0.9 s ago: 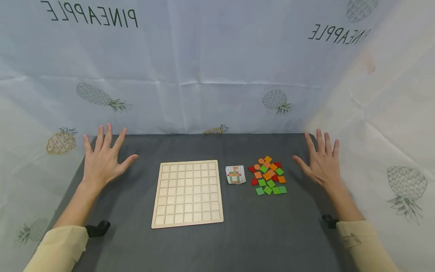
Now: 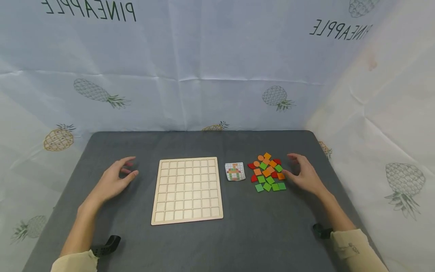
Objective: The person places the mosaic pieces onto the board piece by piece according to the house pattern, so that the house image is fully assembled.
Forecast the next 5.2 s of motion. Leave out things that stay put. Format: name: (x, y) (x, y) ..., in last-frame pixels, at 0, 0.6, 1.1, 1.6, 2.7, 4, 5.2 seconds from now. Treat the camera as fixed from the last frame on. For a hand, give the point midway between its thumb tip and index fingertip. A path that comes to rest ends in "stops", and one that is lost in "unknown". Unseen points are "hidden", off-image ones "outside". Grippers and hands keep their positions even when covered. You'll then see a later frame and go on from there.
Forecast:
mint green square tile: (281, 186) (281, 186) (282, 186) (283, 186) (263, 174) (215, 174) (183, 186)
left hand: (134, 165) (153, 185) (156, 188) (156, 190) unknown
right hand: (288, 166) (284, 187) (284, 189) (285, 189) (263, 178) (213, 178) (179, 191)

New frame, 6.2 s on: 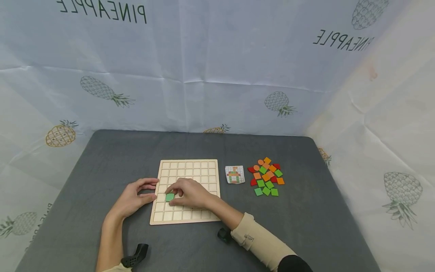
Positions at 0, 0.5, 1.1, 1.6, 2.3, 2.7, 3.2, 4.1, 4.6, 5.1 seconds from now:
right hand: (165, 201) (166, 200) (172, 195) (188, 183) (214, 172) (227, 169) (247, 167) (277, 172) stops

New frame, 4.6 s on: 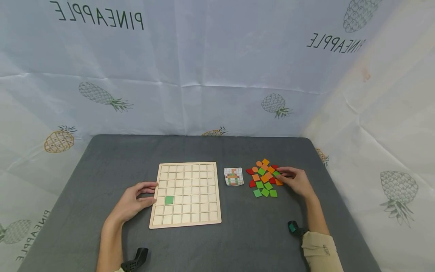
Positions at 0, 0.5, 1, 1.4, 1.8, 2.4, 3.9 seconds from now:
lime green square tile: (277, 174) (277, 173) (277, 174) (277, 173) (275, 172) (263, 170) (205, 183)
right hand: (279, 175) (278, 175) (278, 176) (279, 175) (277, 174) (263, 173) (203, 186)

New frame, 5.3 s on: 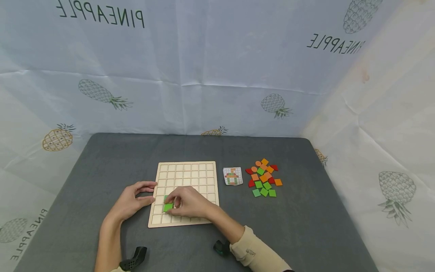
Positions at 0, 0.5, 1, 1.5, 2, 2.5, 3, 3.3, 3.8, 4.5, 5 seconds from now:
right hand: (164, 211) (163, 212) (164, 212) (164, 213) (174, 203) (196, 185) (219, 176) (231, 172) (252, 170) (262, 172) (261, 174)

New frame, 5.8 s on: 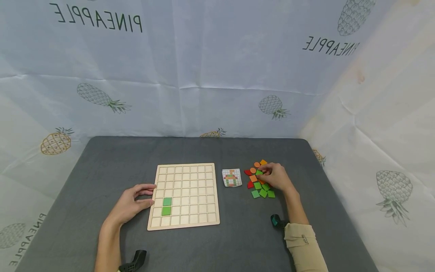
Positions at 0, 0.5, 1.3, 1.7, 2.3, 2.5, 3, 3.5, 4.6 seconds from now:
lime green square tile: (259, 173) (259, 172) (251, 169) (241, 169) (224, 175) (218, 176) (200, 182) (181, 194) (164, 219)
right hand: (259, 175) (259, 175) (249, 172) (239, 173) (221, 178) (215, 180) (197, 186) (178, 199) (159, 223)

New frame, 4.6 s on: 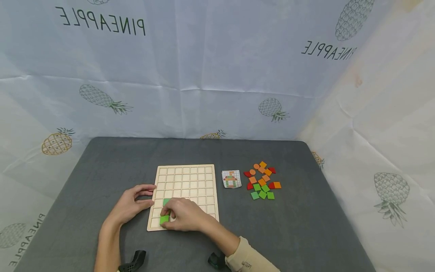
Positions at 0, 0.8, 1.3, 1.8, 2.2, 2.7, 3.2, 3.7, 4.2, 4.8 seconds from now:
right hand: (159, 224) (163, 225) (165, 224) (180, 204) (199, 191) (225, 178) (246, 177) (254, 180) stops

